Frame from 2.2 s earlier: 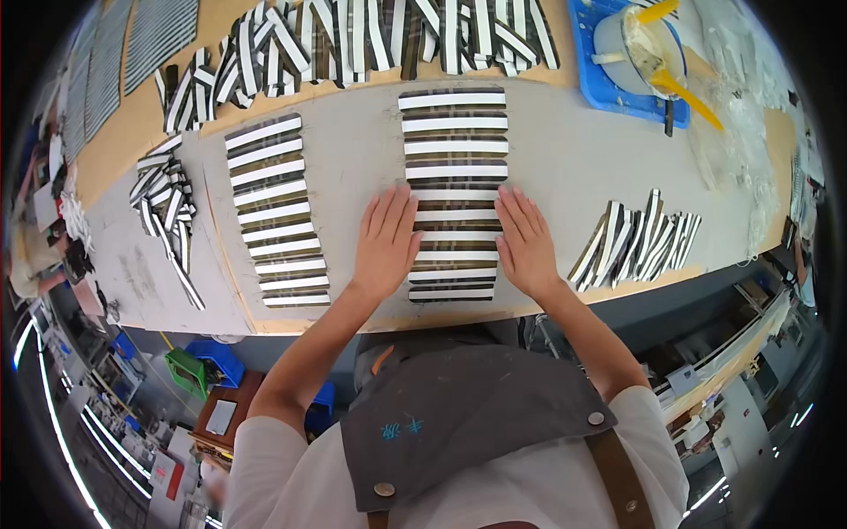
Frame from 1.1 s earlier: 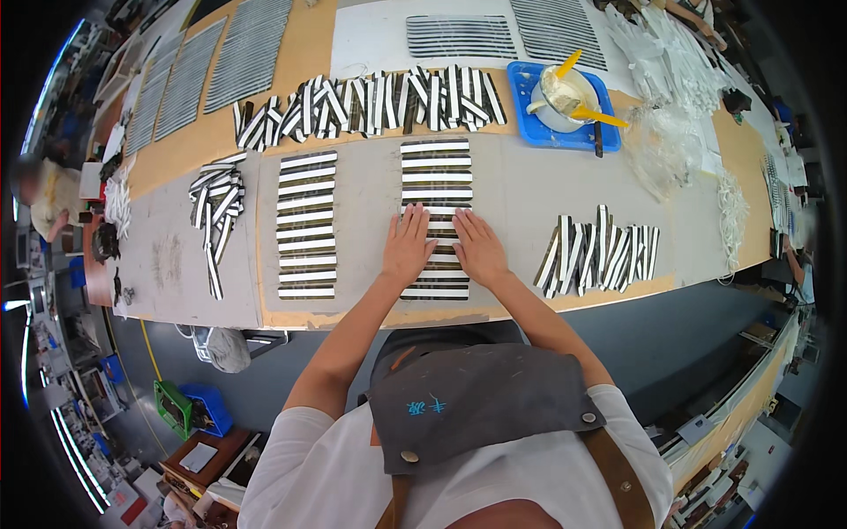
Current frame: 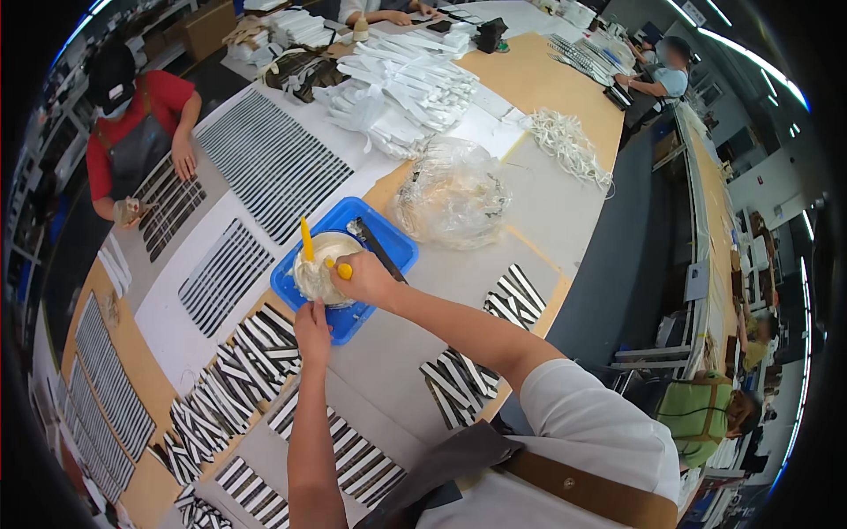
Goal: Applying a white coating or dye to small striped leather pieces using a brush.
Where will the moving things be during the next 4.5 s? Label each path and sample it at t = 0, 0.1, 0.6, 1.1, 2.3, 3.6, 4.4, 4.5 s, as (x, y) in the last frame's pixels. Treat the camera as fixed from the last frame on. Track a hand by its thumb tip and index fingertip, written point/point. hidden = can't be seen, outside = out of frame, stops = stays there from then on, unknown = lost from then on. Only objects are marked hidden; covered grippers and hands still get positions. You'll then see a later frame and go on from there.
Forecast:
wide yellow-handled brush: (336, 267) (341, 268) (348, 258) (365, 247) (392, 259) (387, 281) (393, 310) (393, 311)
left hand: (316, 297)/(321, 309) (314, 292)/(324, 309) (314, 291)/(325, 312) (325, 286)/(335, 306) (328, 283)/(338, 302) stops
right hand: (330, 273)/(341, 272) (337, 274)/(343, 271) (348, 259)/(347, 253) (373, 238)/(367, 231) (404, 245)/(399, 252) (397, 270)/(395, 275) (402, 306)/(397, 302) (404, 306)/(398, 302)

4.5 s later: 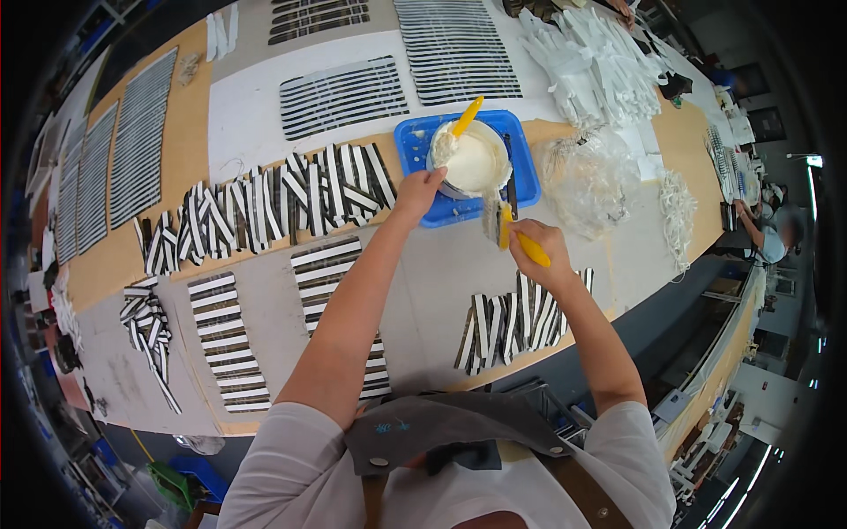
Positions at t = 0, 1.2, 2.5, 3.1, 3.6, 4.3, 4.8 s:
wide yellow-handled brush: (512, 231) (524, 199) (543, 225) (526, 254) (343, 348) (300, 334) (232, 295)
left hand: (445, 167)/(436, 189) (444, 168)/(437, 191) (439, 163)/(432, 184) (414, 163)/(409, 177) (234, 347)/(236, 348) (219, 308)/(207, 284) (219, 307)/(211, 282)
right hand: (514, 234)/(512, 227) (536, 192)/(526, 202) (540, 219)/(537, 224) (539, 252)/(534, 257) (370, 347)/(354, 353) (315, 335)/(306, 327) (231, 286)/(233, 287)

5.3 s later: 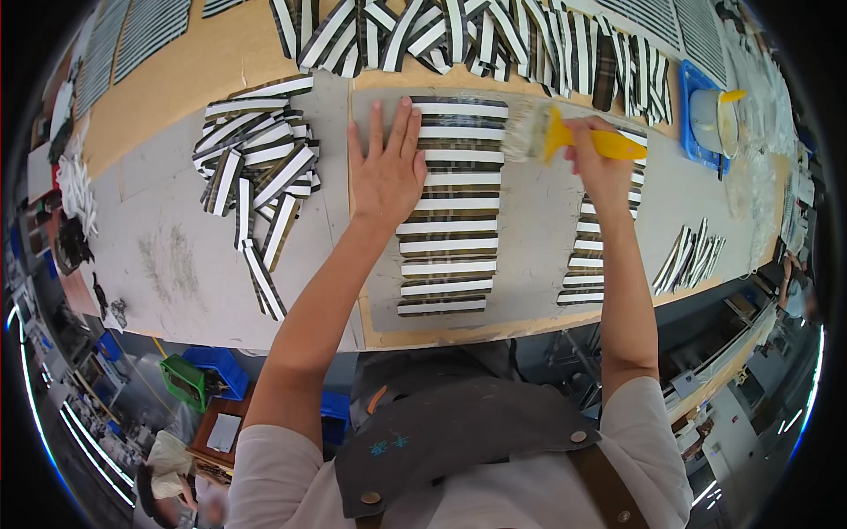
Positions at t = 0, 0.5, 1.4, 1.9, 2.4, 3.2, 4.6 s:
wide yellow-handled brush: (566, 136) (503, 156) (518, 183) (570, 136) (542, 193) (504, 214) (525, 133)
right hand: (562, 123)/(552, 126) (520, 143)/(512, 150) (520, 172)/(516, 180) (564, 121)/(561, 133) (540, 186)/(537, 191) (526, 205)/(523, 208) (522, 119)/(528, 131)

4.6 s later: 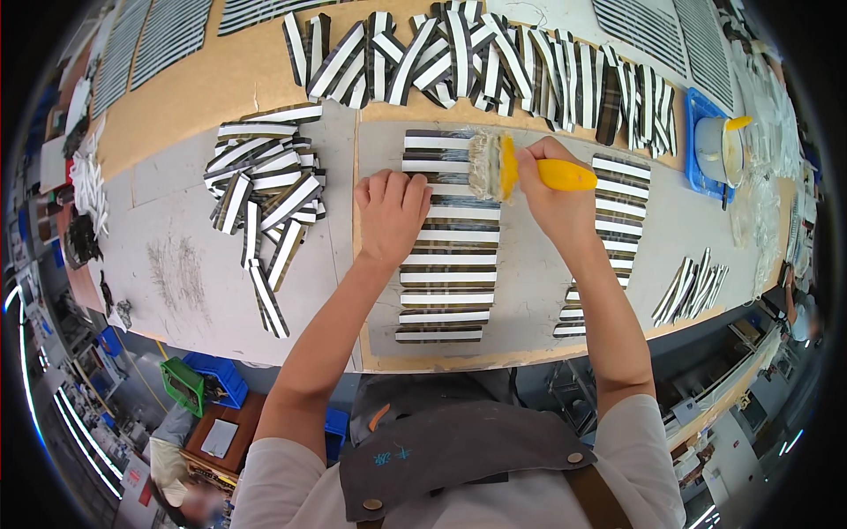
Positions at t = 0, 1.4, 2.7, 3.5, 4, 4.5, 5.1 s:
wide yellow-handled brush: (524, 169) (515, 251) (534, 265) (480, 260) (536, 278) (520, 253) (536, 282)
left hand: (423, 190)/(423, 177) (420, 181)/(405, 162) (412, 260)/(408, 221) (412, 243)/(408, 204) stops
right hand: (522, 155)/(527, 167) (513, 240)/(515, 250) (540, 255)/(537, 260) (498, 253)/(497, 255) (524, 271)/(523, 277) (522, 243)/(525, 250) (534, 273)/(535, 279)

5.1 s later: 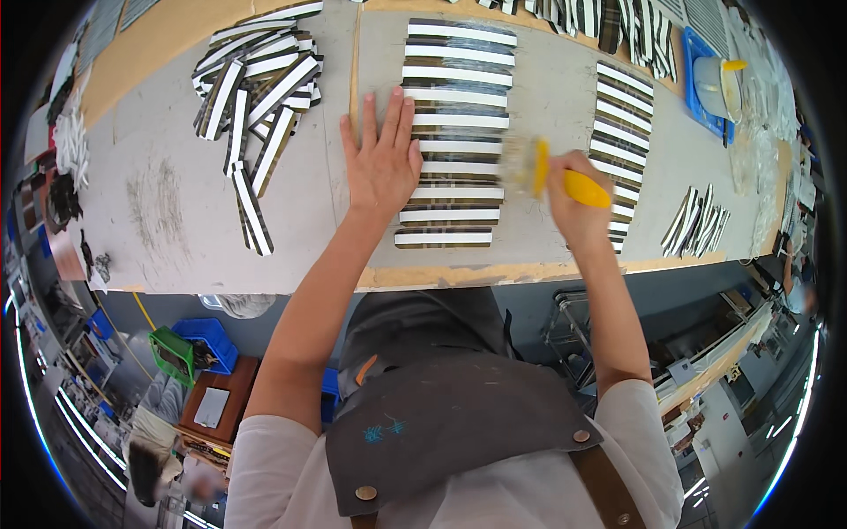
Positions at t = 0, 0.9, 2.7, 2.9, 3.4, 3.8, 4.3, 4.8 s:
wide yellow-handled brush: (553, 173) (515, 139) (511, 201) (492, 212) (503, 221) (512, 249) (501, 235) (527, 204)
left hand: (410, 141)/(407, 99) (412, 141)/(408, 100) (419, 197)/(416, 158) stops
right hand: (550, 163)/(552, 170) (514, 127)/(518, 138) (521, 196)/(523, 203) (514, 202)/(515, 209) (509, 210)/(512, 216) (507, 244)/(507, 249) (517, 225)/(518, 231) (534, 190)/(539, 202)

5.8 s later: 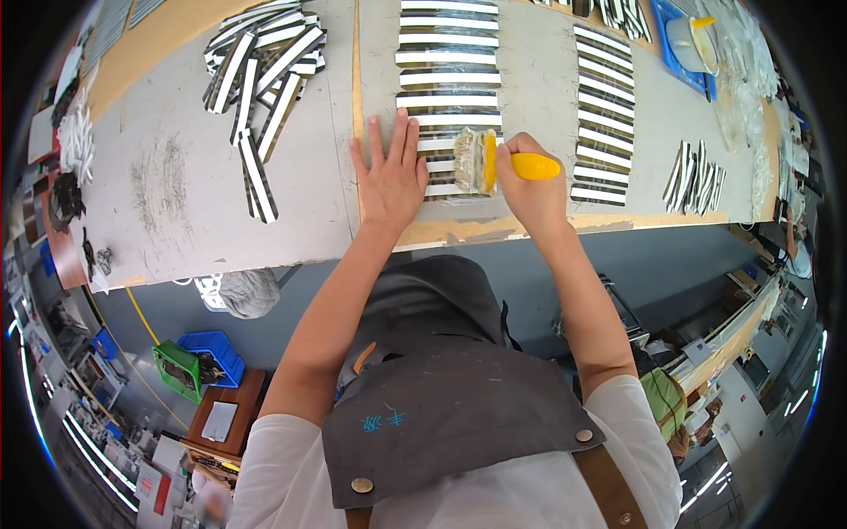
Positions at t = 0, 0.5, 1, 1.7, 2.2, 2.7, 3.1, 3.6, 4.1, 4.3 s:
wide yellow-handled brush: (502, 163) (499, 164) (546, 163) (648, 76) (651, 70) (634, 62) (650, 87) (655, 99) (643, 68) (642, 63)
left hand: (419, 159)/(412, 121) (420, 174)/(419, 157) (423, 180)/(424, 168) (562, 68)/(562, 40) (560, 70)/(559, 41) unknown
right hand: (499, 150)/(508, 160) (496, 151)/(503, 160) (559, 145)/(552, 155) (656, 67)/(649, 72) (645, 58)/(645, 65) (639, 52)/(639, 58) (639, 76)/(644, 84) (645, 93)/(652, 99) (645, 59)/(648, 67) (646, 53)/(650, 62)

